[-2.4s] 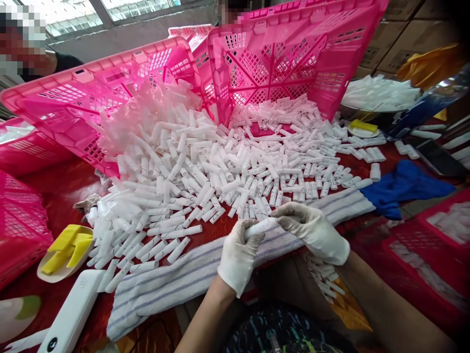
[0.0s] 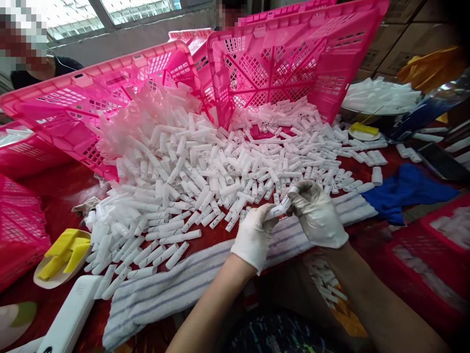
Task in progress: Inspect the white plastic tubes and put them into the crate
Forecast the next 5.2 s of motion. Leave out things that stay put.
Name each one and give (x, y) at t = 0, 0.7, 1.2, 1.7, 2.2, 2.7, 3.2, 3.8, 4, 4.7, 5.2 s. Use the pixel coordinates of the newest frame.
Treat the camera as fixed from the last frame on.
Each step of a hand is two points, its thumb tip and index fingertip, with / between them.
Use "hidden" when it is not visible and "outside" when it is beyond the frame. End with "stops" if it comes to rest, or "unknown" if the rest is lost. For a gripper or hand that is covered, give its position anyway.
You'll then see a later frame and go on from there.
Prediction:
white plastic tube: (278, 210) (269, 225) (331, 254) hidden hidden hidden hidden hidden hidden hidden hidden
white plastic tube: hidden hidden hidden (237, 210) (247, 221) (238, 222) (252, 223) (262, 226) (266, 229) hidden hidden
white plastic tube: hidden hidden hidden hidden hidden hidden hidden hidden hidden (231, 206) (243, 213)
left hand: (273, 219)/(274, 208) (273, 230)/(274, 237) (256, 213)/(247, 205) (245, 208)/(234, 202) (252, 222)/(247, 215) (246, 221)/(239, 214) (256, 227)/(252, 218) (267, 233)/(262, 223) (265, 233)/(269, 237) (228, 210)/(227, 201) (247, 211)/(244, 203)
right hand: (288, 191)/(298, 189) (280, 217)/(278, 215) (323, 247)/(334, 249) unknown

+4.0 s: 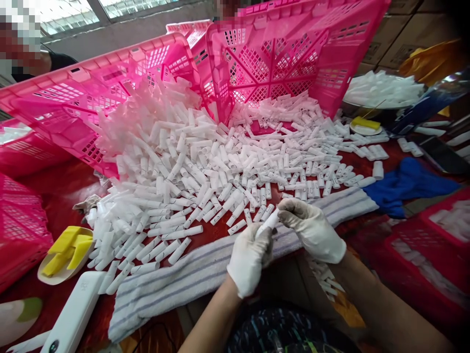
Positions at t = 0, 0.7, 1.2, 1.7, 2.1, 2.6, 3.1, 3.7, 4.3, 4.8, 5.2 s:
white plastic tube: hidden (233, 202) (245, 208) (264, 219) (264, 219) (295, 239) hidden hidden hidden hidden hidden
white plastic tube: hidden hidden hidden hidden hidden hidden hidden hidden (215, 180) (244, 210) (258, 212)
left hand: (267, 227)/(272, 231) (230, 206)/(228, 196) (249, 206)/(246, 198) (271, 223)/(272, 230) (269, 226)/(268, 225) (274, 232)/(275, 235) (230, 212)/(234, 207) (255, 197)/(257, 199) (222, 179)/(221, 173) (248, 211)/(246, 202) (257, 220)/(258, 214)
right hand: (275, 213)/(277, 213) (277, 215)/(269, 219) (280, 204)/(286, 193) (270, 205)/(272, 202) (272, 211)/(273, 210) (304, 229)/(302, 226) (246, 220)/(247, 220) (276, 198)/(276, 197) (267, 200)/(271, 197) (257, 198)/(262, 194) (271, 193)/(273, 194)

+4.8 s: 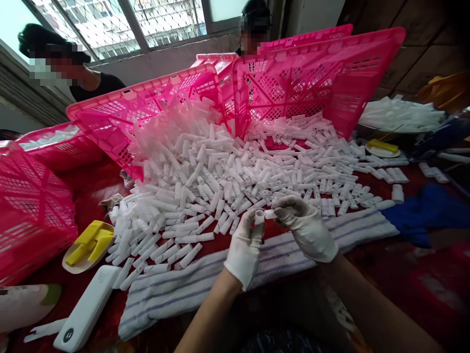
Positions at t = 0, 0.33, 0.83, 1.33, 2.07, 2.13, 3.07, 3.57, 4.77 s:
white plastic tube: (259, 220) (273, 223) (280, 229) (279, 227) hidden hidden hidden hidden hidden
white plastic tube: hidden hidden hidden hidden hidden hidden (263, 224) (260, 230) (321, 255)
left hand: (264, 221)/(261, 212) (272, 231)/(272, 225) (271, 234)/(275, 245) (273, 228)/(271, 241) (224, 224)/(221, 218) (227, 222)/(224, 216) (259, 233)/(258, 225) (266, 234)/(264, 233) (266, 230)/(270, 232)
right hand: (274, 209)/(277, 206) (288, 205)/(289, 206) (284, 209)/(289, 214) (287, 218)/(287, 218) unknown

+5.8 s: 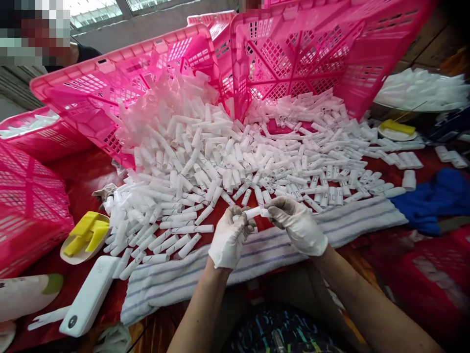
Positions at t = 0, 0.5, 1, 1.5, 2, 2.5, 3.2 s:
white plastic tube: (253, 213) (262, 223) (264, 219) (284, 224) hidden hidden hidden
white plastic tube: hidden hidden hidden hidden hidden (219, 221) (244, 209)
left hand: (249, 211)/(239, 210) (258, 220)/(250, 223) (264, 220)/(260, 217) (279, 227)/(282, 241) (229, 225)/(227, 215) (221, 221)/(221, 218) (246, 210)/(237, 208)
right hand: (268, 207)/(268, 208) (264, 209)/(270, 212) (277, 209)/(278, 208) (294, 218)/(293, 216) unknown

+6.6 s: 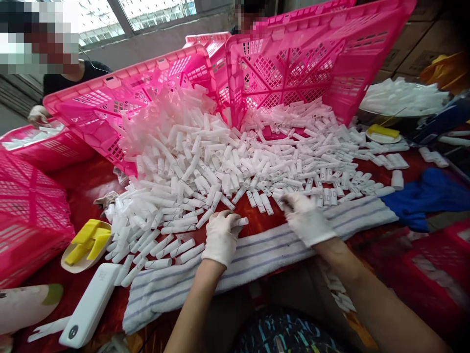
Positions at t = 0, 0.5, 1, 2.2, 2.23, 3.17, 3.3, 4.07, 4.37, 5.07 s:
white plastic tube: (240, 223) (262, 222) (265, 219) hidden hidden hidden hidden hidden hidden hidden
white plastic tube: (280, 201) (290, 204) hidden hidden hidden hidden hidden hidden hidden hidden
white plastic tube: hidden hidden hidden (261, 203) (265, 205) (272, 221) (273, 221) (270, 221) (339, 260) hidden
white plastic tube: hidden hidden hidden hidden hidden (238, 213) (238, 213) (238, 213) (240, 212) (253, 214)
left hand: (242, 223)/(241, 219) (267, 224)/(266, 222) (268, 225)/(266, 230) (260, 207)/(259, 202) (262, 208)/(260, 203) (274, 223)/(271, 227) (275, 224)/(269, 228) (279, 223)/(272, 227) (248, 226)/(251, 220) (256, 211)/(247, 209)
right hand: (282, 205)/(279, 199) (285, 204)/(294, 194) (272, 212)/(273, 210) unknown

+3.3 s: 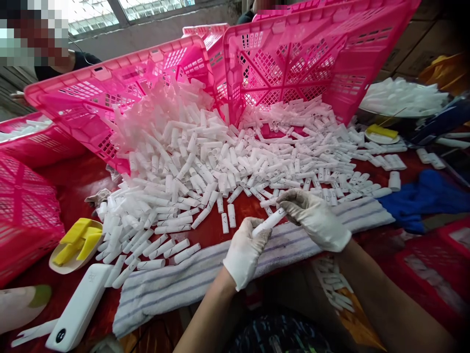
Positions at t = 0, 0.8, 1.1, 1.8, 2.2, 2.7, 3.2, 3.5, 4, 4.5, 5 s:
white plastic tube: (269, 224) (266, 224) (335, 263) hidden hidden hidden hidden hidden hidden hidden hidden
white plastic tube: (232, 216) (232, 216) (235, 214) (248, 216) (257, 225) (266, 222) hidden hidden hidden hidden hidden
white plastic tube: hidden hidden hidden hidden hidden hidden hidden hidden (227, 202) (241, 211) (256, 214)
white plastic tube: hidden hidden hidden hidden hidden hidden hidden hidden (264, 208) (276, 211) (275, 207)
left hand: (271, 226)/(265, 230) (275, 226)/(268, 229) (244, 227)/(247, 221) (252, 212)/(243, 209) (264, 223)/(254, 219) (255, 215)/(264, 236) (231, 216)/(232, 210) (215, 200)/(206, 194) (234, 211)/(226, 195) (236, 216)/(243, 203) (254, 210)/(243, 211)
right hand: (274, 204)/(277, 202) (274, 215)/(271, 216) (313, 237)/(323, 240) (274, 214)/(276, 196) (276, 211)/(287, 196) (274, 212)/(272, 209) unknown

